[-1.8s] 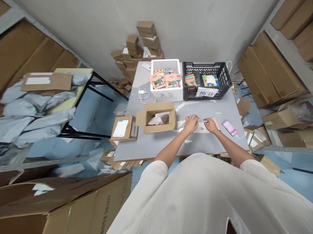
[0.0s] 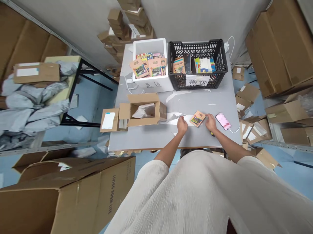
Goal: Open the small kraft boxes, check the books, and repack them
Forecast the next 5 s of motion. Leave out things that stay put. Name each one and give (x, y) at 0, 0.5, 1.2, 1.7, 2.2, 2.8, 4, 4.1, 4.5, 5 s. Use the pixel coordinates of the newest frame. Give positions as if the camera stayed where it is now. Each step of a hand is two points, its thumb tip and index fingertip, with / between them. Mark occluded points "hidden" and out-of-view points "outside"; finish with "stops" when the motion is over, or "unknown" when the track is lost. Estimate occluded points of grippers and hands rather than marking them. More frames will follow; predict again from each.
small peach illustrated book: (198, 119) (198, 119) (195, 121) (195, 119) (192, 115) (196, 116) (191, 99) (189, 96) (182, 76) (177, 66)
left hand: (184, 122)/(185, 117) (192, 125)/(193, 119) (191, 125)/(191, 123) (190, 122)/(190, 121) (193, 115)/(192, 120) (195, 117)/(193, 118) (189, 105)/(187, 107) (187, 101)/(185, 104) (178, 81)/(177, 81) (177, 88)/(176, 85)
right hand: (207, 121)/(204, 116) (199, 125)/(199, 123) (198, 126)/(199, 124) (198, 122)/(199, 122) (195, 121)/(194, 119) (198, 119)/(199, 118) (195, 105)/(198, 104) (194, 101)/(196, 100) (185, 78)/(188, 78) (183, 86)/(185, 85)

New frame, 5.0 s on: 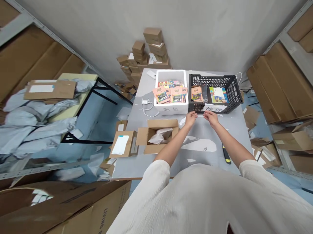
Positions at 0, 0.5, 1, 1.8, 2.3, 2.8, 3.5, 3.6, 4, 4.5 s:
open kraft box with packing paper: (160, 136) (160, 136) (164, 134) (167, 132) (168, 133) (169, 133) (157, 127) (151, 128) (96, 150) (93, 163)
left hand: (198, 114)/(196, 112) (196, 128)/(196, 125) (176, 151)/(176, 148) (147, 151)/(143, 144) (144, 147)/(140, 138) (151, 142)/(147, 136) (136, 150)/(134, 143) (128, 153)/(126, 146) (58, 198)/(50, 191) (78, 190)/(68, 183)
right hand: (203, 113)/(205, 112) (202, 129)/(202, 127) (196, 151)/(195, 149) (181, 153)/(182, 141) (181, 153)/(180, 139) (178, 147)/(181, 139) (168, 138)/(172, 134) (162, 140)/(166, 135) (99, 163)/(109, 153) (108, 166)/(107, 161)

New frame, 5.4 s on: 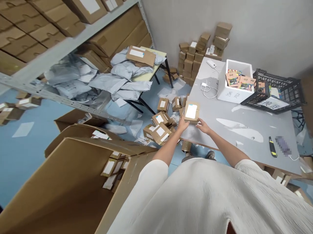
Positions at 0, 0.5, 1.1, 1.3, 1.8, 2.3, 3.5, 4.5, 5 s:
taped kraft box with white labels: (192, 112) (206, 119) (240, 131) (243, 132) (241, 132) (246, 132) (242, 133) (245, 129) (243, 132)
left hand: (188, 122)/(186, 115) (203, 129)/(204, 126) (236, 140)/(236, 137) (240, 140)/(240, 137) (242, 137)/(242, 129) (247, 138)/(246, 130) (248, 141)/(244, 132) (242, 126)/(235, 123) (241, 129)/(236, 126)
right hand: (196, 125)/(196, 118) (214, 129)/(213, 126) (250, 142)/(247, 138) (252, 142)/(250, 138) (249, 139)/(249, 134) (255, 139)/(255, 133) (255, 135)/(254, 127) (262, 131)/(261, 129) (259, 134)/(257, 133)

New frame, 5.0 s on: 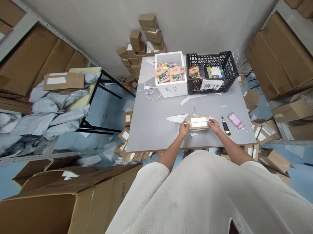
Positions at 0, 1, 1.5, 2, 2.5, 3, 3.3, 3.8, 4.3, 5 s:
taped kraft box with white labels: (198, 123) (200, 126) (199, 127) (200, 126) (200, 126) (190, 124) (195, 121) (193, 122) (182, 124) (198, 124)
left hand: (189, 123)/(186, 121) (191, 128)/(187, 125) (192, 127)/(188, 121) (191, 125)/(188, 122) (191, 126)/(188, 123) (188, 125)/(187, 120) (189, 124)/(190, 119) (200, 126)/(201, 122) (172, 125)/(171, 121) (193, 130)/(194, 124)
right hand: (207, 122)/(208, 121) (209, 126)/(211, 126) (208, 126)/(210, 121) (210, 124)/(211, 124) (210, 124)/(210, 126) (192, 124)/(197, 118) (199, 123)/(201, 116) (203, 122)/(203, 117) (191, 127)/(191, 124) (215, 128)/(214, 126)

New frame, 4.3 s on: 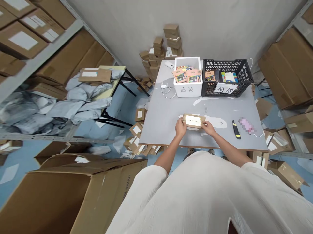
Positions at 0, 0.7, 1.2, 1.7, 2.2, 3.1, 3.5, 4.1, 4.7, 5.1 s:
taped kraft box with white labels: (194, 122) (210, 123) (210, 123) (210, 124) (210, 123) (207, 124) (207, 124) (207, 124) (210, 123) (210, 123)
black and yellow utility knife: (236, 130) (236, 130) (235, 127) (235, 127) (225, 115) (210, 122) (209, 122) (210, 122) (235, 122) (232, 125)
left hand: (185, 122)/(184, 118) (204, 128)/(206, 123) (207, 133)/(208, 126) (206, 134)/(208, 127) (204, 133)/(208, 127) (202, 134)/(206, 129) (202, 135)/(207, 129) (204, 134)/(207, 127) (206, 133)/(207, 127) (214, 130)/(215, 125)
right hand: (202, 125)/(203, 123) (225, 129)/(224, 127) (234, 133)/(234, 130) (234, 133)/(235, 129) (227, 117)/(225, 117) (210, 124)/(209, 122) (211, 123)/(210, 123) (212, 123)/(211, 124) (236, 123)/(236, 124) (236, 127)/(233, 127)

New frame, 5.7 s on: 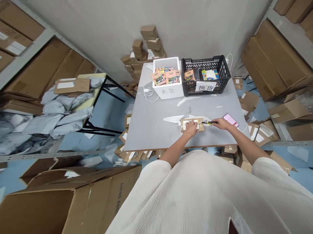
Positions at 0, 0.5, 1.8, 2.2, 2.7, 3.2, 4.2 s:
black and yellow utility knife: (209, 122) (207, 122) (211, 126) (211, 125) (208, 120) (200, 120) (207, 126)
left hand: (197, 131)/(197, 126) (197, 131)/(197, 125) (194, 124)/(196, 117) (193, 126)/(197, 118) (196, 131)/(195, 122) (187, 129)/(187, 125) (194, 131)/(199, 123)
right hand: (213, 124)/(211, 124) (210, 124)/(211, 126) (211, 127)/(209, 123) (211, 126)/(210, 122) (208, 123)/(207, 119) (200, 123)/(201, 122) (204, 123)/(205, 125)

